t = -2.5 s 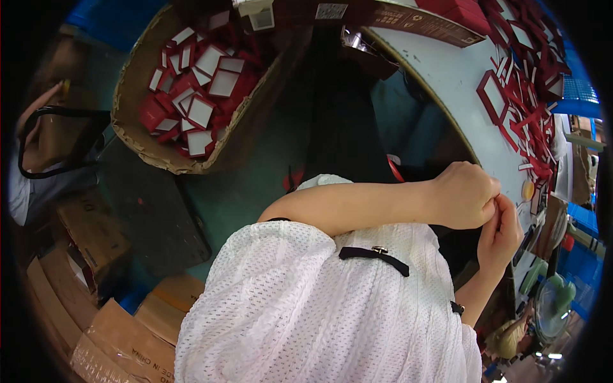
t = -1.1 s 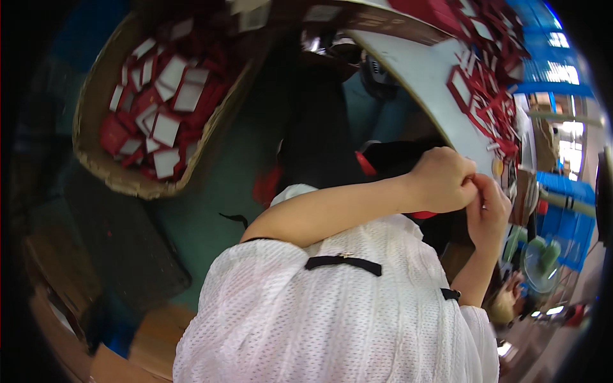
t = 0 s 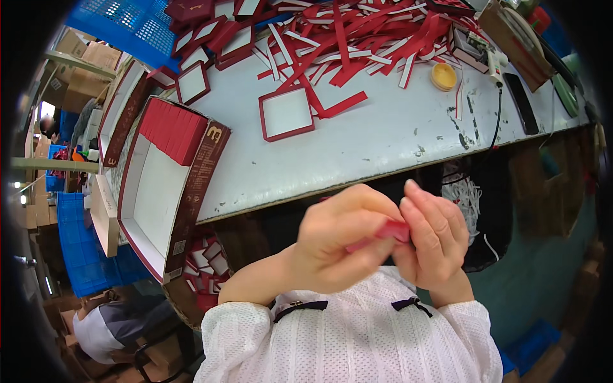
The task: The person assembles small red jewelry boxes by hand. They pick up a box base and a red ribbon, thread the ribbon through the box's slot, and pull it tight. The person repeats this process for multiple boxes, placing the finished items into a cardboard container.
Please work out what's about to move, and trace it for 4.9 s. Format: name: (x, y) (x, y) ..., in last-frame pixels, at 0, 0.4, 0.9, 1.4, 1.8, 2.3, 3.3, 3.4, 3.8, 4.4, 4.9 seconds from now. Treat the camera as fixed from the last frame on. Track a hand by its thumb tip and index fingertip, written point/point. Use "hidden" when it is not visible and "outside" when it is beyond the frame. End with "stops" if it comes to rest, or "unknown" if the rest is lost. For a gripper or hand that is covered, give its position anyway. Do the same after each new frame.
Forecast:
red jewelry box lid: (286, 113) (287, 113) (327, 168) (326, 184) (327, 189) (322, 185) (311, 170) (310, 161) (320, 178) (323, 164) (320, 168)
red ribbon strip: (391, 232) (503, 256) (401, 153) (351, 210) (347, 215) (350, 208) (355, 195) (355, 190) (354, 185) (353, 175) (369, 176)
left hand: (383, 241)/(398, 230) (290, 136)/(284, 126) (274, 170)/(298, 154) (305, 196)/(318, 176) (300, 204)/(318, 180) (326, 189)/(321, 173) (267, 188)/(303, 160) (285, 171)/(308, 154) (263, 170)/(286, 161) (273, 161)/(292, 152) (267, 167)/(287, 157)
right hand: (407, 231)/(412, 200) (555, 184)/(529, 178) (388, 173)/(385, 162) (366, 220)/(377, 228) (365, 225)/(382, 234) (370, 219)/(373, 218) (373, 197)/(363, 179) (373, 199)/(363, 179) (382, 177)/(375, 163) (391, 171)/(386, 159) (404, 172)/(404, 140)

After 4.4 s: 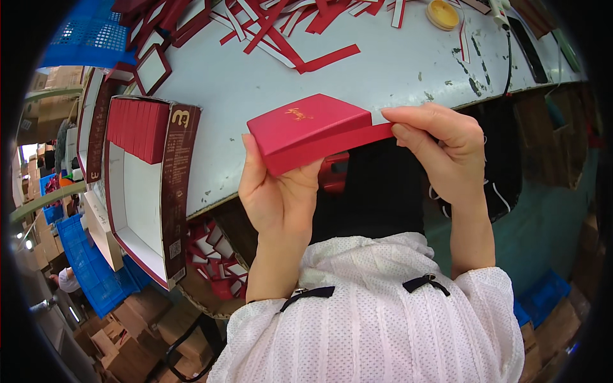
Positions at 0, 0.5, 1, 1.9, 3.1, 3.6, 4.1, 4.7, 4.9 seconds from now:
red jewelry box lid: (308, 130) (306, 134) (334, 148) (317, 143) (327, 165) (307, 193) (108, 127) hidden hidden
red ribbon strip: (350, 141) (372, 139) (368, 171) (323, 145) (340, 162) (318, 197) hidden hidden hidden
red ribbon strip: (317, 62) (317, 62) (317, 62) (317, 62) (317, 62) (317, 62) (317, 62) (323, 71) (305, 72)
white ribbon backing strip: hidden hidden hidden hidden hidden hidden hidden (285, 53) (274, 47)
left hand: (243, 140)/(264, 124) (241, 147)/(261, 130) (300, 130)/(337, 112) (358, 186)/(301, 93) (368, 195)/(306, 112) (301, 193)/(299, 183) (91, 141)/(99, 135) (214, 103)/(206, 78) (319, 106)/(323, 73)
right hand: (398, 129)/(391, 114) (417, 130)/(412, 88) (377, 162)/(391, 143) (326, 180)/(325, 133) (354, 172)/(356, 159) (317, 176)/(313, 178) (350, 138)/(344, 133) (349, 66)/(348, 53) (343, 86)/(352, 83)

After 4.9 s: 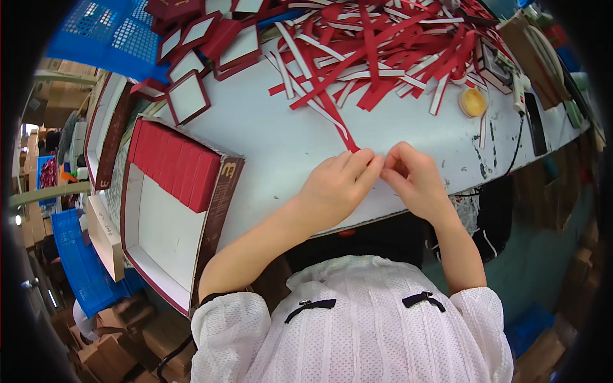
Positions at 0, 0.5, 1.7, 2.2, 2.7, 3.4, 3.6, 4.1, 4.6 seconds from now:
red jewelry box lid: (238, 48) (238, 48) (238, 48) (238, 48) (274, 49) (347, 146) (343, 164) (352, 197) (349, 198)
red ribbon strip: (356, 150) (391, 201) (303, 216) (436, 236) (455, 231) (461, 265) (450, 256) (372, 223) (374, 226)
white ribbon backing strip: (332, 120) (384, 188) (484, 224) hidden hidden hidden hidden hidden hidden
left hand: (364, 185)/(375, 161) (357, 180)/(368, 180) (248, 208)/(254, 206) (385, 163)/(389, 117) (275, 76)/(267, 72) (290, 164)/(320, 136) (334, 186)/(339, 151) (360, 219)/(371, 197) (356, 244)/(368, 214)
right hand: (386, 171)/(394, 170) (410, 218)/(408, 233) (501, 220)/(505, 217) (510, 243)/(492, 238) (530, 246)/(514, 249) (484, 324)/(477, 336) (464, 326)/(453, 333) (385, 236)/(398, 244) (388, 232)/(402, 248)

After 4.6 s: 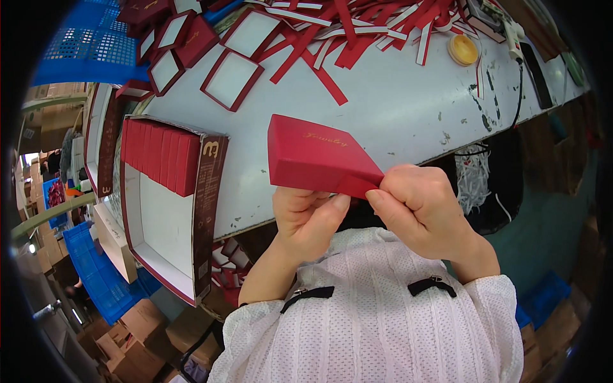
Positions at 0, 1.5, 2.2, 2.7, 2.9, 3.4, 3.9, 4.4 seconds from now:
red jewelry box lid: (321, 156) (326, 145) (329, 143) (336, 150) (329, 132) (339, 142) (333, 149) (351, 163)
red ribbon strip: (358, 187) (372, 170) (366, 166) (371, 161) (364, 169) (369, 155) (388, 150) (380, 180)
left hand: (338, 208)/(345, 171) (296, 161)/(318, 137) (297, 148)/(320, 126) (265, 147)/(288, 135) (289, 151)/(322, 122) (273, 140)/(302, 130) (276, 149)/(295, 137) (316, 145)/(350, 132)
right hand: (377, 193)/(395, 210) (387, 174)/(377, 151) (393, 157)/(395, 135) (401, 148)/(392, 135) (388, 165)/(381, 147) (404, 141)/(404, 128) (431, 149)/(438, 118) (400, 166)/(408, 153)

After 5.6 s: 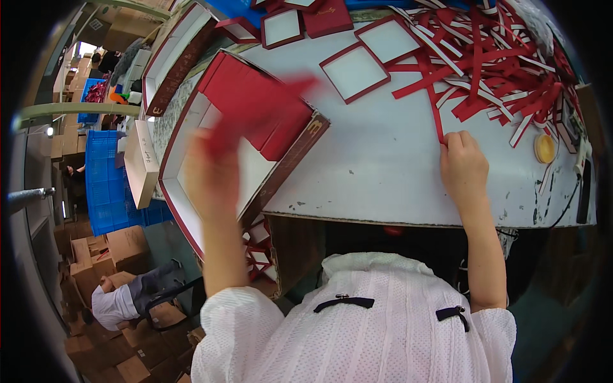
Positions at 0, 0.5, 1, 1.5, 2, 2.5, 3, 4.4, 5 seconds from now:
red jewelry box lid: (259, 110) (212, 73) hidden hidden hidden hidden hidden hidden hidden
red jewelry box lid: (354, 73) (354, 73) (354, 73) (354, 73) (354, 73) (354, 73) (354, 73) (445, 178) (449, 191)
red ribbon strip: (432, 96) (457, 113) (440, 130) (473, 250) (467, 212) (410, 203) (487, 250) (467, 218) (481, 234)
white ribbon backing strip: hidden (467, 162) (467, 183) (465, 207) (453, 200) (493, 246) hidden hidden hidden
left hand: (195, 139)/(209, 123) (194, 74)/(205, 71) (419, 214)/(438, 201) (448, 187)/(453, 193) (446, 204)/(448, 208) (335, 171)/(341, 165) (447, 248)/(461, 238) (440, 206)/(451, 178) (435, 220)/(451, 193)
right hand: (446, 148)/(450, 144) (475, 189)/(477, 184) (438, 222)/(441, 219) (474, 230)/(478, 210) (460, 220)/(465, 212) (524, 266)/(525, 257) (456, 257)/(484, 234) (457, 235)/(460, 244) (462, 244)/(467, 255)

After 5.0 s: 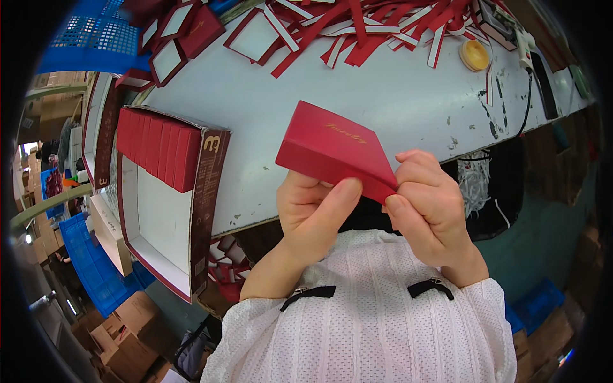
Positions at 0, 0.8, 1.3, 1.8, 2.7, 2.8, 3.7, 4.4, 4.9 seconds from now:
red jewelry box lid: (335, 151) (329, 141) (324, 135) (345, 149) (347, 150) (346, 152) (347, 154) (345, 158) (346, 208)
red ribbon strip: (375, 191) (369, 157) (374, 170) (378, 160) (378, 163) (378, 163) (400, 190) (378, 157) (355, 218)
left hand: (337, 189)/(343, 152) (260, 150)/(280, 127) (302, 155)/(314, 122) (280, 144)/(310, 133) (286, 146)/(316, 137) (285, 150)/(313, 140) (302, 148)/(335, 136) (294, 143)/(330, 131) (333, 200)/(330, 195)
right hand: (389, 202)/(403, 211) (414, 151)/(404, 133) (388, 174)/(381, 154) (416, 148)/(407, 132) (412, 150)/(411, 136) (413, 152)/(412, 141) (424, 165)/(435, 149) (380, 171)/(370, 175) (357, 94)/(348, 75)

